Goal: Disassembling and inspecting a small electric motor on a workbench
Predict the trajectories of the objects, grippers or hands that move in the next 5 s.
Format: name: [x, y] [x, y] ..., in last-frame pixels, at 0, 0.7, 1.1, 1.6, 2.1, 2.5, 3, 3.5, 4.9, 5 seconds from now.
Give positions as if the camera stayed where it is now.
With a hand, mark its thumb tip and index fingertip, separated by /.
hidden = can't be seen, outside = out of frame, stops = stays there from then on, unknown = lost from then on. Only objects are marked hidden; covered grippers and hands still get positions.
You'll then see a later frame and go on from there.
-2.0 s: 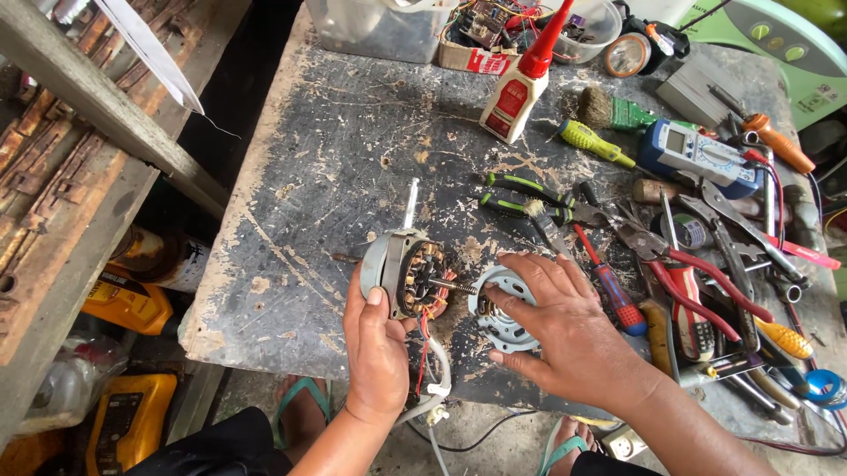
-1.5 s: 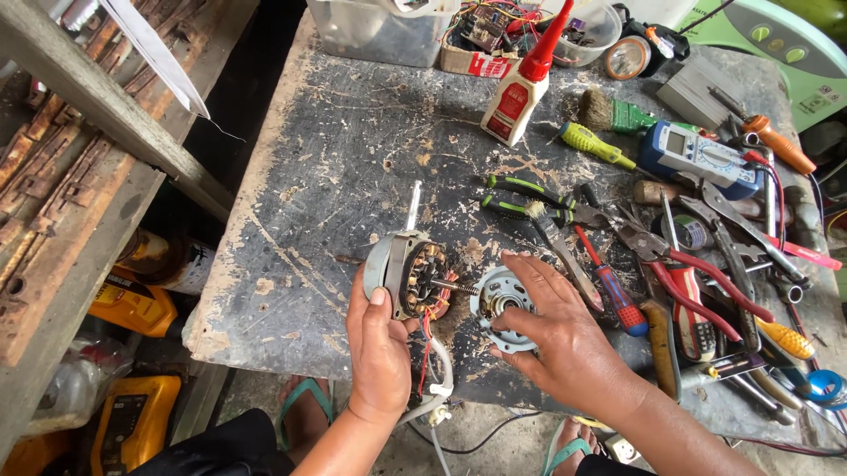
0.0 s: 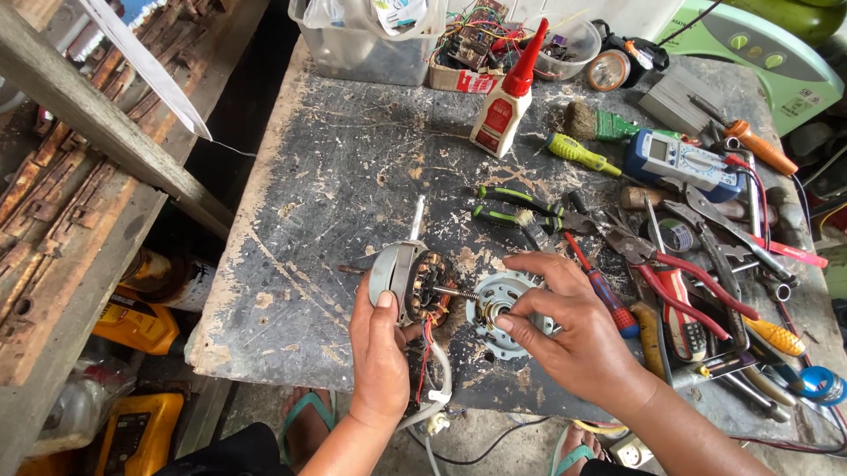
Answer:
grey electric motor body with shaft and wires: [410, 282] [420, 276] [432, 273] [425, 280] [430, 302] stops
round grey motor end cap: [507, 315] [514, 315] [518, 315] [518, 315] [518, 315] [521, 317] [514, 298] [513, 312] [525, 318] [524, 317]
small worn brush with pinkish handle: [537, 237] [537, 237] [561, 262] [602, 258] [616, 302] [601, 319] [563, 343] [570, 328] [602, 322] [588, 319]
left hand: [384, 294]/[395, 260] [397, 277]/[414, 266] [414, 272]/[415, 254] [413, 291]/[395, 257] [469, 307]/[427, 238] [526, 380]/[485, 304] [515, 346]/[485, 300] [512, 362]/[482, 289] [515, 366]/[493, 298] [514, 366]/[497, 301]
right hand: [501, 321]/[513, 328] [505, 373]/[509, 278] [564, 293]/[564, 269] [603, 265]/[605, 258] [600, 300]/[602, 287] [564, 310]/[570, 300] [522, 331]/[529, 339] [539, 317]/[538, 318] [578, 311]/[578, 320] [565, 309]/[564, 302]

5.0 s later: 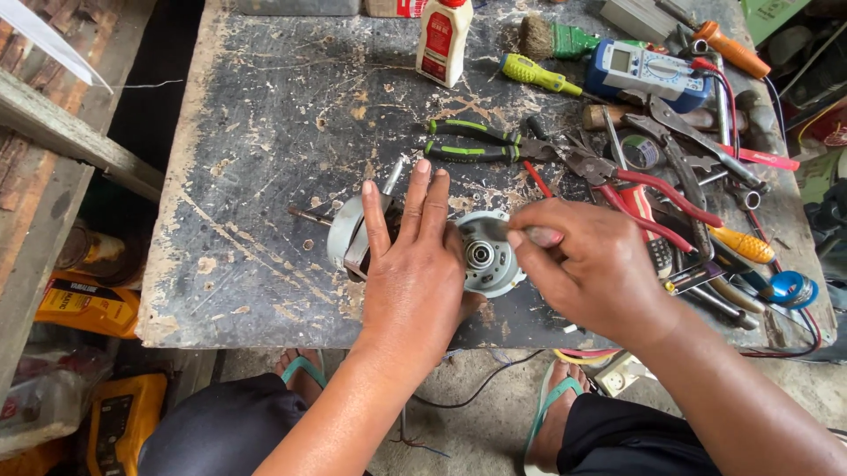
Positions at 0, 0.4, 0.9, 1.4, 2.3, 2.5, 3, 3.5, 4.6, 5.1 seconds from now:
round grey motor end cap: [484, 254] [488, 256] [481, 251] [480, 253] [493, 251] [495, 251] [491, 254] [493, 256] [508, 294] [508, 294]
small worn brush with pinkish handle: [529, 237] [545, 253] [515, 267] [513, 270] [551, 210] [545, 241] [542, 255] stops
white oil bottle with red nozzle: [443, 38] [443, 38] [443, 38] [443, 38] [443, 38] [443, 38] [443, 38] [495, 22] [590, 358] [585, 353]
left hand: [477, 304]/[451, 239] [477, 303]/[448, 239] [477, 298]/[446, 237] [480, 305]/[443, 227] [471, 298]/[485, 192] [474, 298]/[497, 188] [482, 312]/[474, 201] [456, 263]/[472, 204] [490, 326]/[488, 265] [500, 336]/[480, 270]
right hand: [514, 234]/[513, 227] [531, 248]/[529, 253] [488, 272]/[485, 262] [497, 277]/[490, 274] [568, 270]/[559, 241] [552, 289]/[557, 257] [480, 116]/[520, 44] [465, 48]/outside [573, 387]/[577, 325] [570, 382]/[570, 316]

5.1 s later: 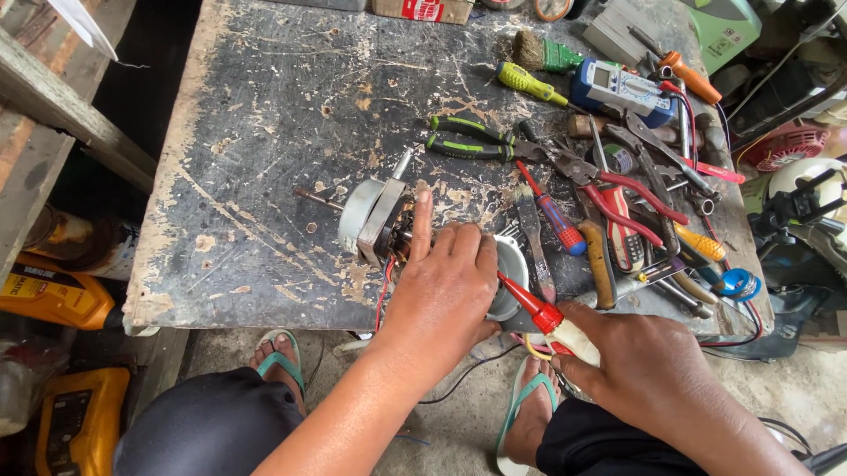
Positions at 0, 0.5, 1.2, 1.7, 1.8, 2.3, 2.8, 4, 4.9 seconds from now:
left hand: [497, 317]/[483, 253] [495, 332]/[488, 231] [495, 332]/[492, 223] [495, 330]/[495, 223] [497, 332]/[494, 225] [497, 331]/[497, 223] stops
right hand: [557, 361]/[556, 302] [553, 357]/[561, 307] [566, 363]/[574, 322] [562, 368]/[558, 308] [557, 369]/[555, 307] [568, 361]/[572, 316] [560, 356]/[568, 311] [557, 359]/[554, 297] [570, 356]/[571, 309]

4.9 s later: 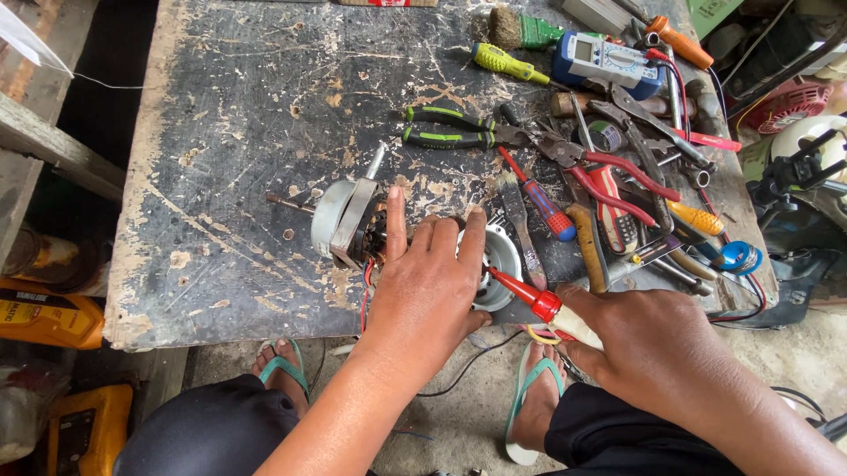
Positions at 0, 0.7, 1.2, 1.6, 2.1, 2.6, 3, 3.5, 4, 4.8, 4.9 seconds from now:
round grey motor end cap: [492, 268] [485, 266] [478, 268] [476, 266] [476, 266] [476, 266] [467, 254] [455, 248] [445, 253] [422, 241] [419, 243]
white oil bottle with red nozzle: [569, 321] [656, 229] outside [421, 0] stops
left hand: [484, 322]/[479, 210] [480, 321]/[467, 210] [484, 313]/[456, 193] [398, 209]/[337, 123] [355, 212]/[298, 140] [364, 218]/[320, 158] [367, 243]/[314, 178] [369, 237]/[340, 184] [370, 242]/[331, 211] [374, 233]/[340, 199] [374, 233]/[344, 198]
right hand: [563, 345]/[562, 296] [634, 242]/[658, 195] outside outside [511, 181]/[520, 115] [496, 320]/[483, 217] [481, 299]/[475, 204] [470, 285]/[456, 173] [459, 272]/[448, 182] [416, 234]/[424, 170] [411, 233]/[420, 171]

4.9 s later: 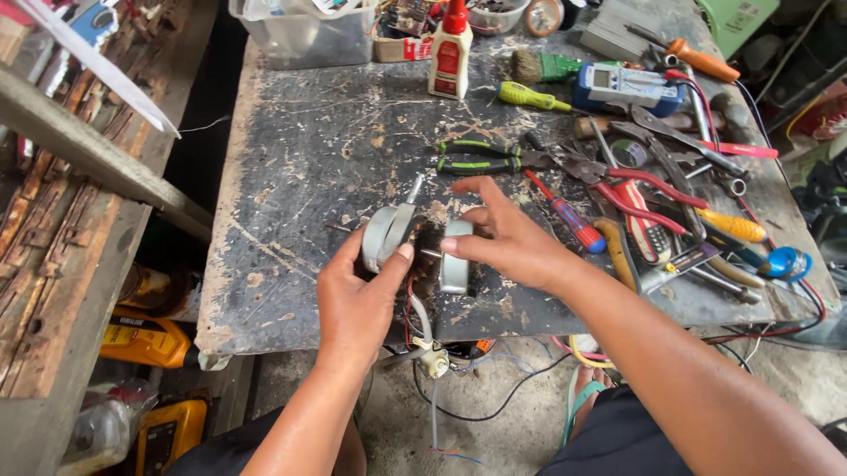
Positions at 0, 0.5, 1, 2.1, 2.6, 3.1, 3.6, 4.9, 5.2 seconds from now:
grey electric motor body with shaft and wires: [390, 239] [392, 238] [391, 240] [401, 236] [413, 231] [416, 226] [424, 213] [431, 203] [430, 208]
round grey motor end cap: [455, 258] [458, 263] [460, 261] [466, 249] [453, 242] [456, 226] [464, 218] [463, 207] [467, 209]
left hand: [415, 249]/[389, 221] [414, 244]/[383, 218] [413, 244]/[378, 218] [425, 251]/[378, 213] [425, 245]/[399, 214] [422, 242]/[405, 216] [425, 232]/[422, 199] [430, 218]/[430, 185] [432, 221]/[424, 188]
right hand: [447, 247]/[454, 195] [448, 251]/[456, 201] [451, 249]/[459, 194] [473, 246]/[489, 201] [453, 218]/[472, 210] [465, 236]/[460, 189] [482, 263]/[471, 184] [481, 256]/[475, 168] [476, 259]/[481, 169]

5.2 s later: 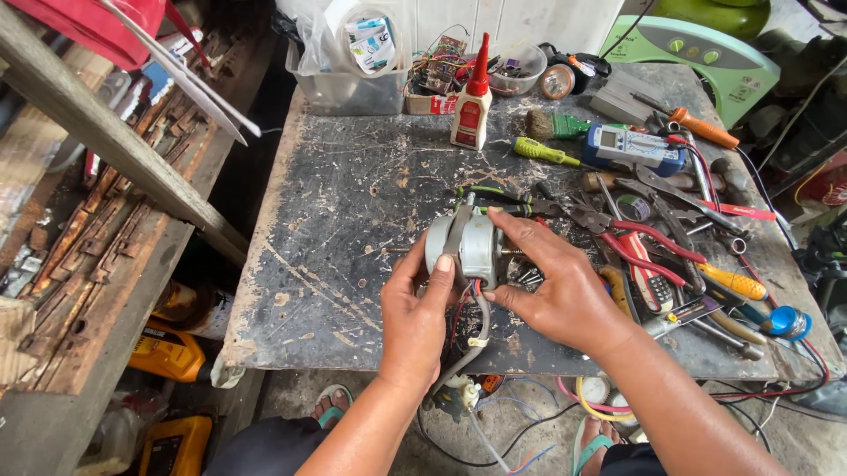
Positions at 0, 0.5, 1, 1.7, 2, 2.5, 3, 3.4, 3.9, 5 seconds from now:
grey electric motor body with shaft and wires: [446, 246] [442, 244] [438, 248] [426, 232] [425, 227] [419, 225] stops
round grey motor end cap: [479, 249] [474, 246] [465, 252] [456, 239] [453, 235] [442, 231] stops
left hand: [447, 257]/[441, 228] [442, 255]/[440, 226] [474, 262]/[437, 223] [471, 251]/[408, 211] [474, 248]/[404, 208] [462, 241]/[398, 211] [450, 260]/[399, 218] [446, 259]/[399, 219] [444, 259]/[403, 221] [454, 254]/[409, 217]
right hand: [484, 295]/[493, 214] [480, 291]/[484, 214] [466, 296]/[479, 218] [481, 265]/[489, 270] [484, 250]/[481, 271] [464, 242]/[464, 242] [463, 247]/[470, 244] [462, 244]/[468, 261] [461, 242]/[470, 260] [463, 241]/[468, 252]

